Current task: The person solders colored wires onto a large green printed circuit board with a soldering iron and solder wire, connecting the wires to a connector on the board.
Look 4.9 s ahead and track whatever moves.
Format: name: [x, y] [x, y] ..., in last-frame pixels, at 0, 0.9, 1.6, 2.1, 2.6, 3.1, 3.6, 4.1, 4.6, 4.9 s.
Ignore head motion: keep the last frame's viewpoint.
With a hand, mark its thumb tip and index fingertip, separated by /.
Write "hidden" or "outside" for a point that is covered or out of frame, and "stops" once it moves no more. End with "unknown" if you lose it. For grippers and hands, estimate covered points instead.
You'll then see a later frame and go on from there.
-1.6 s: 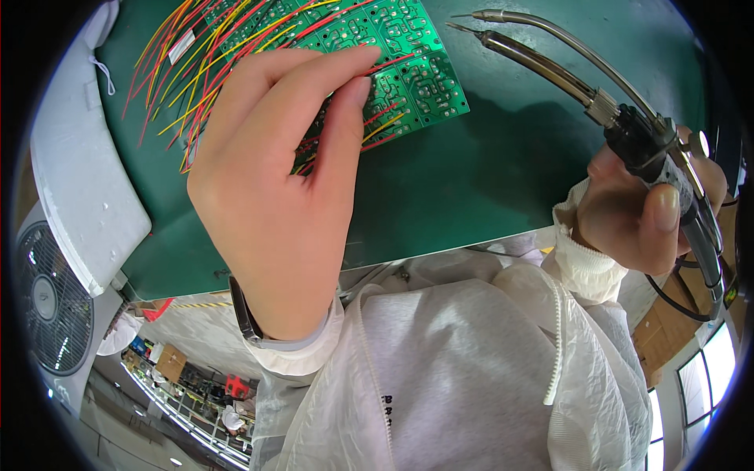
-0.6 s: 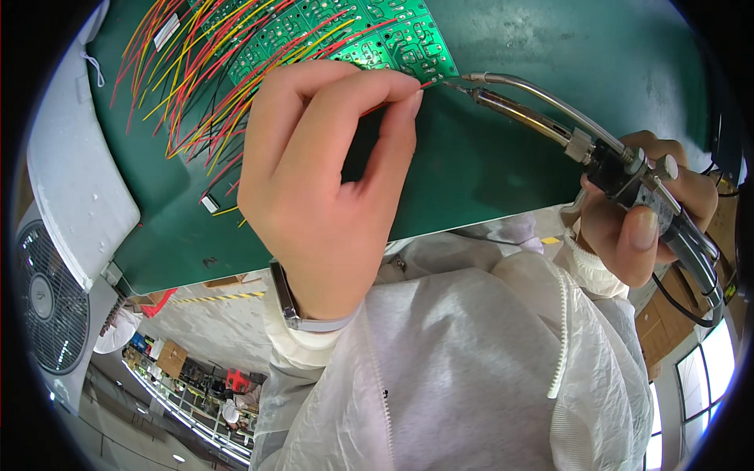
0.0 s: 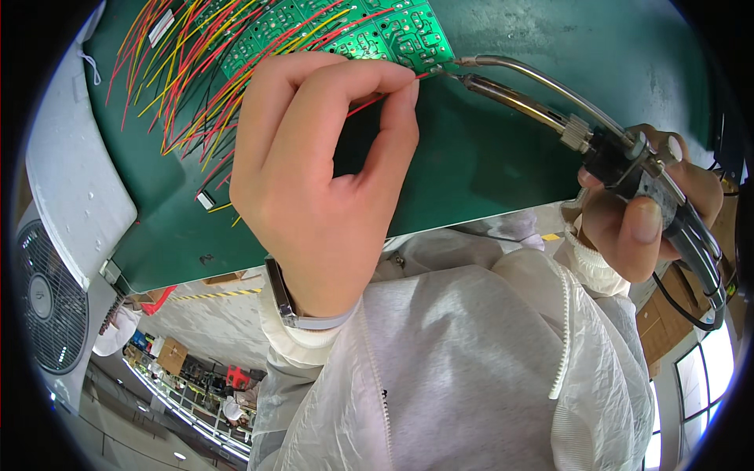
soldering iron with solder feed tube: [615, 160] [624, 132] [612, 132] [607, 143] [603, 150] [649, 130] [650, 94] [633, 56] [636, 43] [627, 30]
red wire: [372, 101] [373, 75] [372, 75] [383, 69] [380, 71] [388, 64] [377, 155] stops
left hand: [394, 88]/[395, 76] [388, 60]/[388, 46] [390, 62]/[386, 44] [388, 62]/[388, 45] [388, 62]/[388, 48] [395, 61]/[396, 47] [88, 197]/[90, 176] [68, 181]/[74, 180] [66, 180]/[72, 175] [32, 212]/[34, 204]
right hand: [639, 201]/[666, 145] [644, 171]/[665, 129] [658, 172]/[678, 119] [597, 207]/[668, 136] [585, 210]/[655, 147] [682, 186]/[690, 128] [671, 113]/[675, 102] [631, 60]/[648, 62] [633, 41]/[644, 46] [617, 27]/[629, 29]

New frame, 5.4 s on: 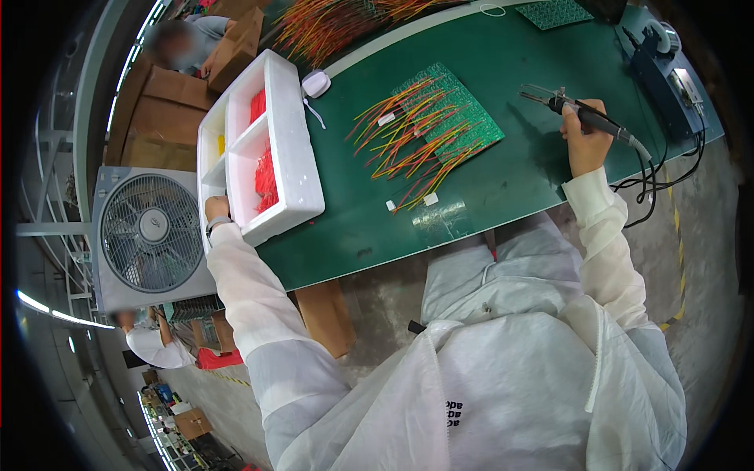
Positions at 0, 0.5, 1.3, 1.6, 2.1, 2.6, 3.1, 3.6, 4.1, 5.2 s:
soldering iron with solder feed tube: [569, 110] [560, 107] [563, 92] [537, 70] [521, 63] [514, 64] [511, 70] stops
black wire: hidden [203, 193] [334, 122] [425, 92] [420, 95] [401, 89] [431, 92] [433, 92] [416, 83] [410, 86]
left hand: [223, 195]/[222, 199] [203, 185]/[197, 183] [422, 67]/[417, 69] [436, 87]/[432, 88] [432, 86]/[431, 86] [412, 82]/[410, 84] [445, 87]/[443, 82] [439, 92]/[438, 86] [423, 78]/[418, 75] [420, 79]/[415, 81]
right hand: [564, 107]/[571, 107] [555, 105]/[563, 105] [553, 90]/[564, 92] [530, 71]/[541, 73] [516, 67]/[527, 61] [513, 65]/[524, 57] [517, 70]/[524, 62] stops

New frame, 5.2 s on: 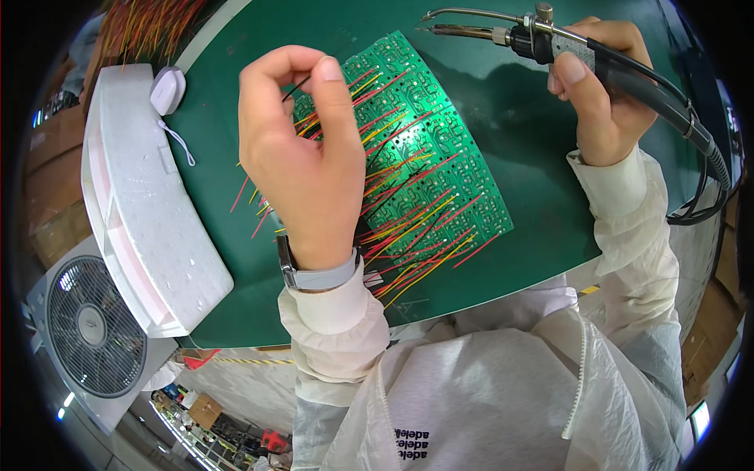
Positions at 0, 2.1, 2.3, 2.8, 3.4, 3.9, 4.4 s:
soldering iron with solder feed tube: [542, 46] [530, 62] [532, 61] [526, 57] [523, 56] [520, 60] [524, 62]
black wire: [302, 84] hidden [371, 92] stops
right hand: [563, 58]/[571, 36] [542, 78]/[573, 60] [628, 126]/[588, 63] [517, 77]/[569, 58] [505, 77]/[563, 56] [515, 79]/[564, 56] [531, 75]/[569, 61]

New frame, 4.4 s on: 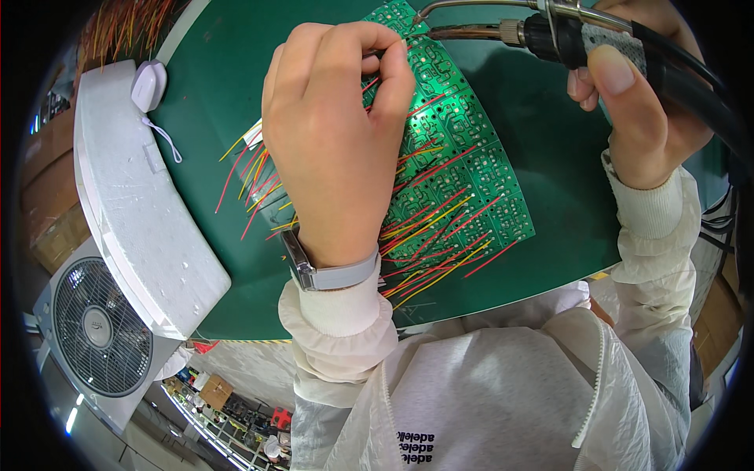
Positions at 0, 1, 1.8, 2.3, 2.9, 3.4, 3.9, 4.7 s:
soldering iron with solder feed tube: [563, 39] [596, 18] [627, 86] [618, 96] [608, 99] [609, 105] [608, 104] [606, 96]
black wire: hidden [378, 139] [386, 107] [398, 102] [398, 102] hidden hidden [408, 101]
right hand: [577, 57]/[615, 44] [647, 25]/[648, 24] [674, 119]/[651, 76] [662, 135]/[642, 73] [647, 136]/[635, 71] [648, 137]/[633, 74] [647, 141]/[632, 74] [624, 140]/[625, 74]

